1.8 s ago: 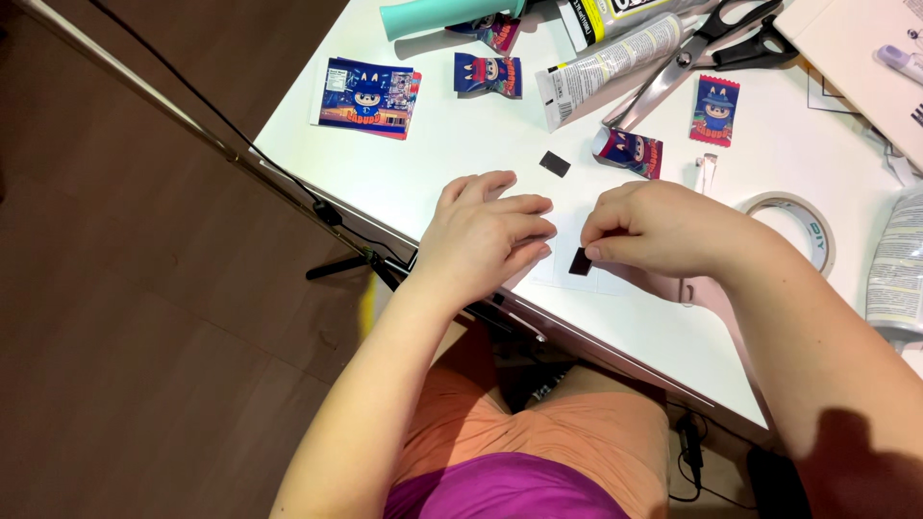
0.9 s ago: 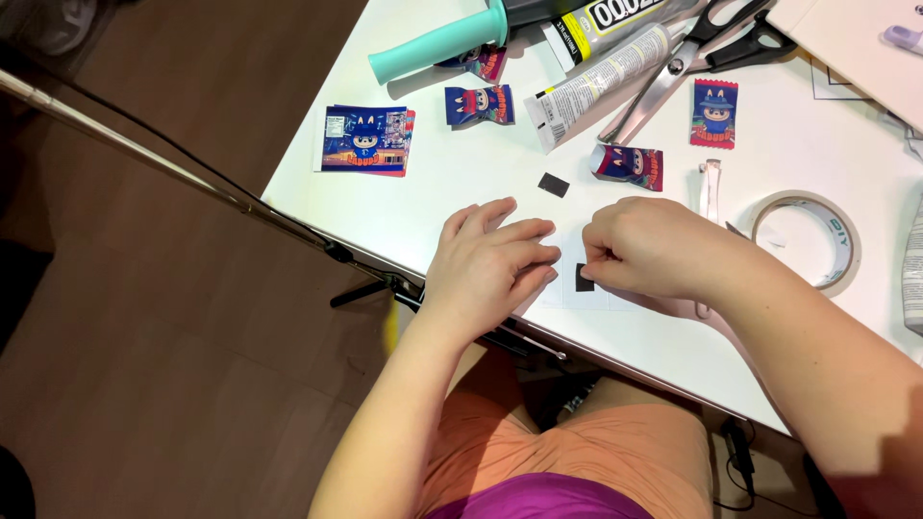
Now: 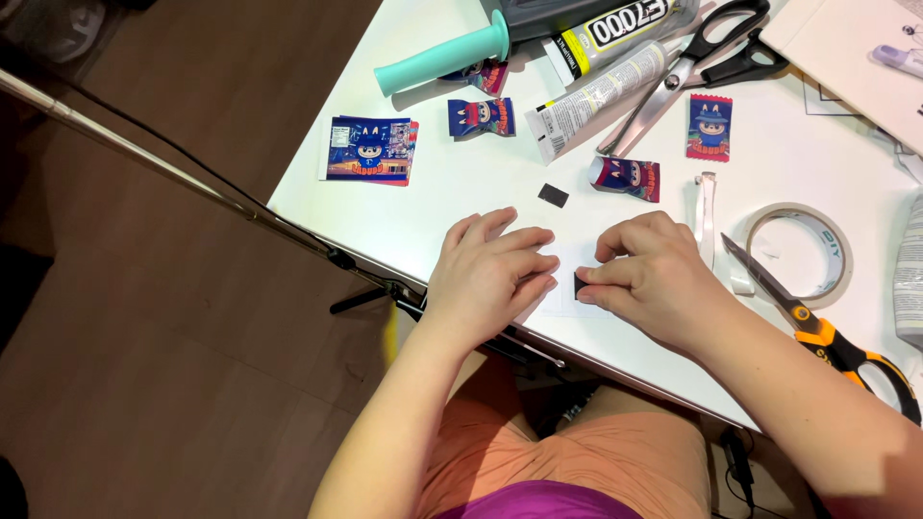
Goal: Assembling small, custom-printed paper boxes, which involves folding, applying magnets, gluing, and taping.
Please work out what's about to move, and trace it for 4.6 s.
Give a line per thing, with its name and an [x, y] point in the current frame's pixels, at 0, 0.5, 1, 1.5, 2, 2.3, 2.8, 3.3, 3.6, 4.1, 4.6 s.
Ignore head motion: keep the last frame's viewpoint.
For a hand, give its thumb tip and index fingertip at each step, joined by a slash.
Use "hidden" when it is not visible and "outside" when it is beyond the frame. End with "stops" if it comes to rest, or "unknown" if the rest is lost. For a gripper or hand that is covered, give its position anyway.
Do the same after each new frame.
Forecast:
small black rectangular magnet: [581, 285] [581, 292] [589, 274] [586, 283] [580, 297] [597, 298] [598, 294] [561, 328] [575, 302] [581, 280] [581, 283]
printed paper box blank with white back: [574, 281] [574, 281] [586, 275] [589, 279] [583, 302] [601, 301] [608, 293] [569, 323] [584, 297] [585, 275] [586, 277]
large silver glue tube with nozzle: [911, 271] [911, 271] [911, 271] [911, 271] [911, 271] [911, 271] [911, 271] [911, 271] [911, 271] [916, 254] [749, 255]
left hand: [548, 278]/[552, 266] [545, 278]/[552, 266] [546, 279]/[551, 262] [543, 277]/[553, 264] [523, 244]/[539, 219] [507, 253]/[518, 232] [507, 265]/[515, 248] [542, 302]/[552, 287] [552, 297]/[556, 274] [552, 294]/[563, 269] [559, 299]/[566, 271]
right hand: [588, 290]/[585, 272] [574, 283]/[579, 276] [596, 252]/[590, 242] [606, 241]/[595, 234] [612, 370]/[606, 325] [587, 354]/[589, 333] [612, 319]/[609, 302] [643, 310]/[624, 311] [748, 271]/[751, 263] [897, 272]/outside [741, 265]/[706, 251]

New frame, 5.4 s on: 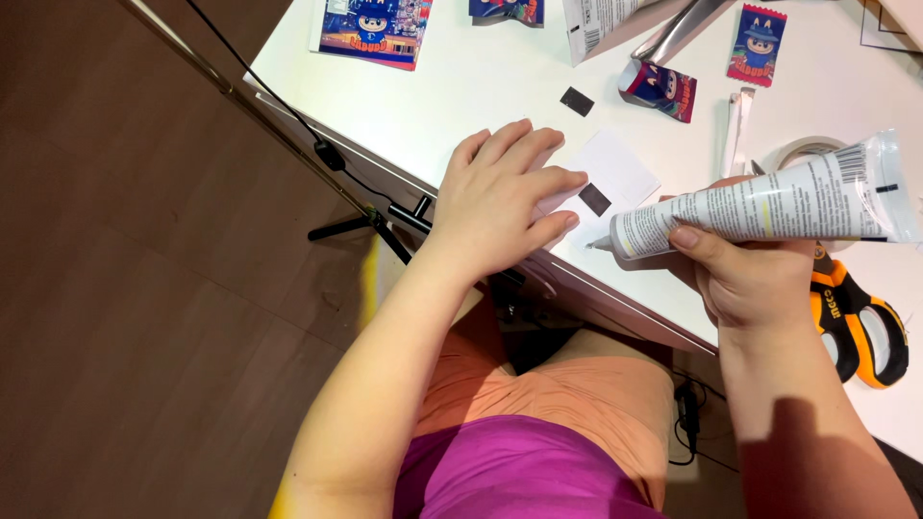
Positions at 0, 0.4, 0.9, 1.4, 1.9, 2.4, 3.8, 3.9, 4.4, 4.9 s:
large silver glue tube with nozzle: [764, 206] [772, 210] [768, 222] [783, 213] [785, 210] [782, 212] [770, 217] [773, 216] [768, 218] [762, 218]
right hand: [677, 236]/[722, 192] [688, 229]/[734, 190] [677, 252]/[715, 209] [694, 232]/[738, 195] [696, 222]/[748, 185] [700, 233]/[751, 192] [686, 229]/[731, 200] [688, 229]/[741, 195] [688, 226]/[733, 200] [679, 225]/[722, 202]

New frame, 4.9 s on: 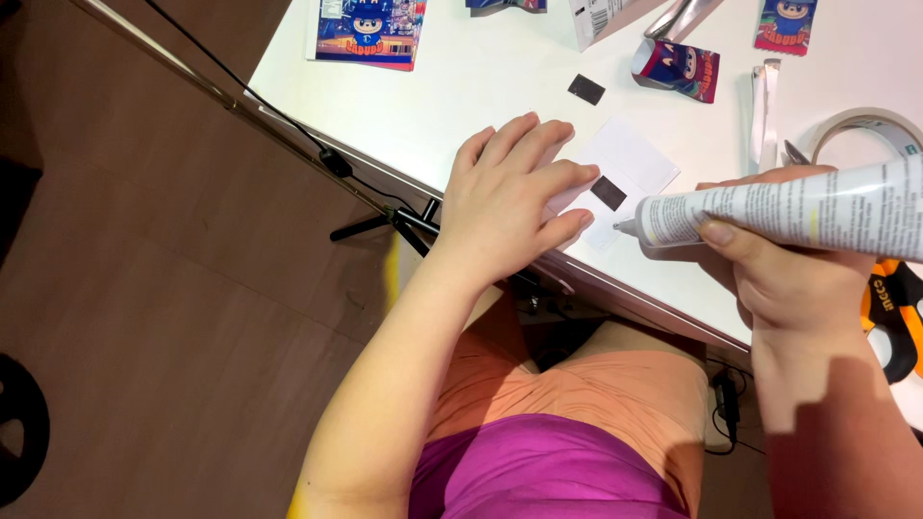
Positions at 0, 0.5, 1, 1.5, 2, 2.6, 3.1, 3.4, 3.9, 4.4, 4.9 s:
large silver glue tube with nozzle: [796, 212] [800, 207] [814, 188] [834, 177] [841, 170] [841, 164] [837, 171] [829, 175] [828, 182] [824, 189] [794, 220]
right hand: [703, 218]/[751, 191] [716, 214]/[774, 187] [732, 198]/[815, 158] [752, 184]/[839, 149] [763, 170]/[853, 156] [768, 159]/[850, 144] [760, 169]/[851, 150] [753, 179]/[844, 150] [744, 189]/[839, 150] [738, 188]/[813, 160] [675, 187]/[776, 221]

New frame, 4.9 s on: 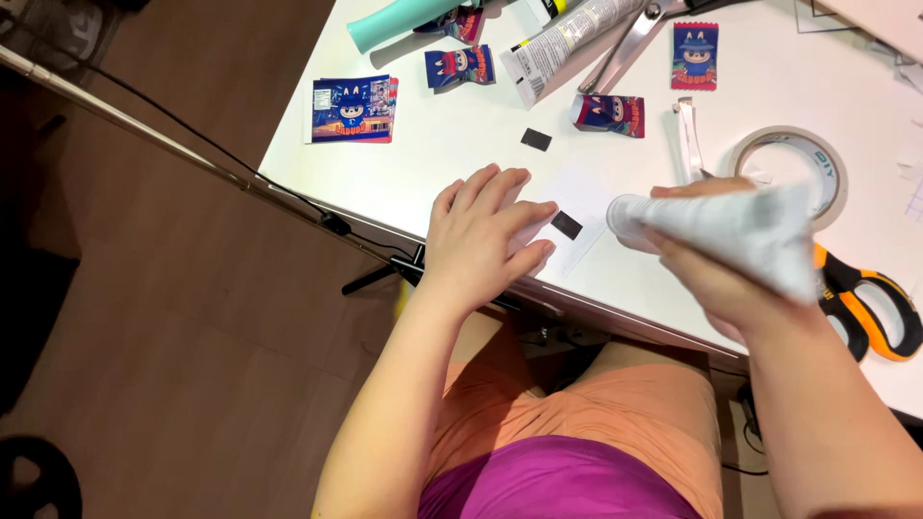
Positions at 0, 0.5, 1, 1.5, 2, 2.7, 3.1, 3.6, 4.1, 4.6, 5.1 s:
small black rectangular magnet: [567, 225] [549, 225] [536, 226] hidden hidden [517, 235] stops
printed paper box blank with white back: [573, 219] [555, 220] [541, 222] [505, 231] [508, 224] [522, 232] stops
large silver glue tube with nozzle: [721, 231] [838, 180] [685, 254] [680, 211] stops
roll of white double-sided tape: [786, 174] [786, 174] [786, 174] [786, 174] [786, 174] [883, 116] outside [711, 280] [656, 418] [654, 362] [696, 381]
left hand: [547, 244]/[551, 214] [518, 236]/[544, 211] [523, 306]/[529, 213] [491, 252]/[469, 207] [502, 248]/[445, 185] [472, 232]/[506, 194] [443, 248]/[477, 189] [634, 323]/[616, 236] [619, 406]/[618, 329] [620, 401]/[608, 345] [635, 430]/[630, 361]
right hand: [618, 214]/[703, 233] [849, 144]/[812, 142] [662, 276]/[693, 205] [801, 188]/[769, 166] [832, 211]/[792, 207] [891, 170]/[865, 168] outside [766, 346]/[727, 317] [718, 449]/[690, 419] [638, 430]/[644, 401] [710, 422]/[637, 383]

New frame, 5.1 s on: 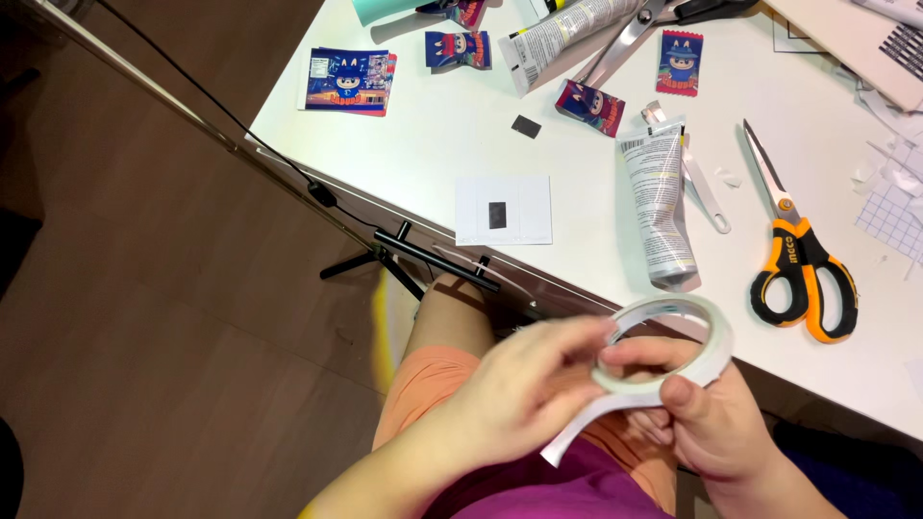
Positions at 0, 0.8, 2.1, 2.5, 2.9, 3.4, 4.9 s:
printed paper box blank with white back: [503, 211] [501, 208] [617, 298] [617, 307] [619, 310] [619, 310] [631, 322]
roll of white double-sided tape: [662, 346] [824, 329] [784, 269] [790, 269] [798, 268] [811, 278] [803, 297]
left hand: [602, 392]/[603, 328] [518, 264]/[540, 212] [611, 293]/[535, 205] [608, 298]/[533, 208] [609, 298]/[541, 210] [613, 305]/[549, 214] [627, 299]/[625, 153]
right hand: [672, 387]/[608, 356] [698, 367]/[741, 339] [675, 261]/[739, 252] [670, 261]/[737, 250] [670, 257]/[742, 250] [669, 262]/[752, 257] [653, 295]/[721, 285]

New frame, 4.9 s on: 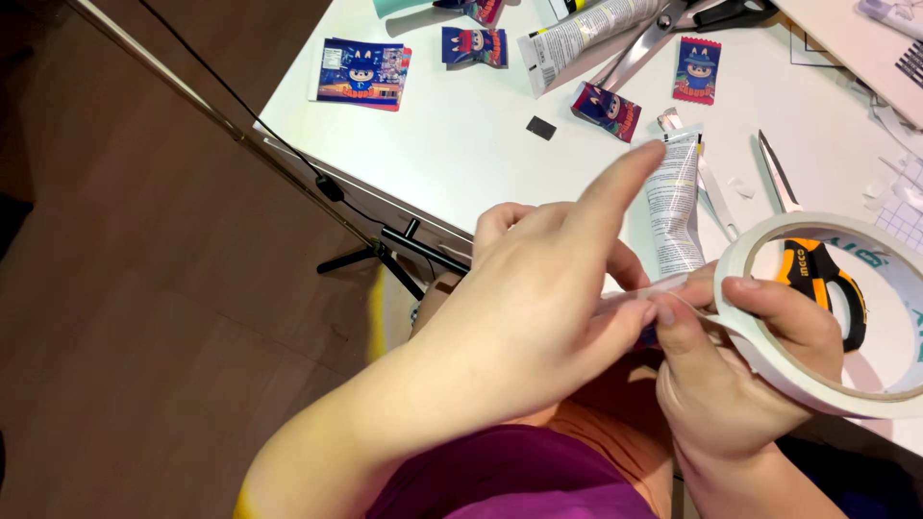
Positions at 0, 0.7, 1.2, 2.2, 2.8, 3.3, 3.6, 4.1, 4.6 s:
printed paper box blank with white back: [648, 330] [643, 326] [641, 337] [537, 353] [529, 333] [503, 340] [503, 345] [505, 355] [514, 364]
roll of white double-sided tape: [831, 313] [842, 326] [831, 316] [587, 207] [578, 222] stops
orange and black scissors: [805, 254] [805, 254] [805, 254] [805, 254] [801, 249] [825, 301] [625, 394] [610, 400] [579, 383]
left hand: [649, 307]/[655, 159] [616, 305]/[661, 204] [621, 319]/[646, 207] [520, 318]/[508, 239] [512, 303]/[497, 251] [500, 299]/[491, 246] [498, 300]/[494, 245] [501, 309]/[496, 256] [506, 309]/[496, 259]
right hand: [671, 303]/[743, 296] [686, 296]/[757, 280] [675, 312]/[725, 305] [537, 242]/[588, 251] [809, 310]/[840, 275] [829, 353]/[808, 306] [664, 457]/[627, 373] [635, 452]/[611, 390] [617, 433]/[583, 377]

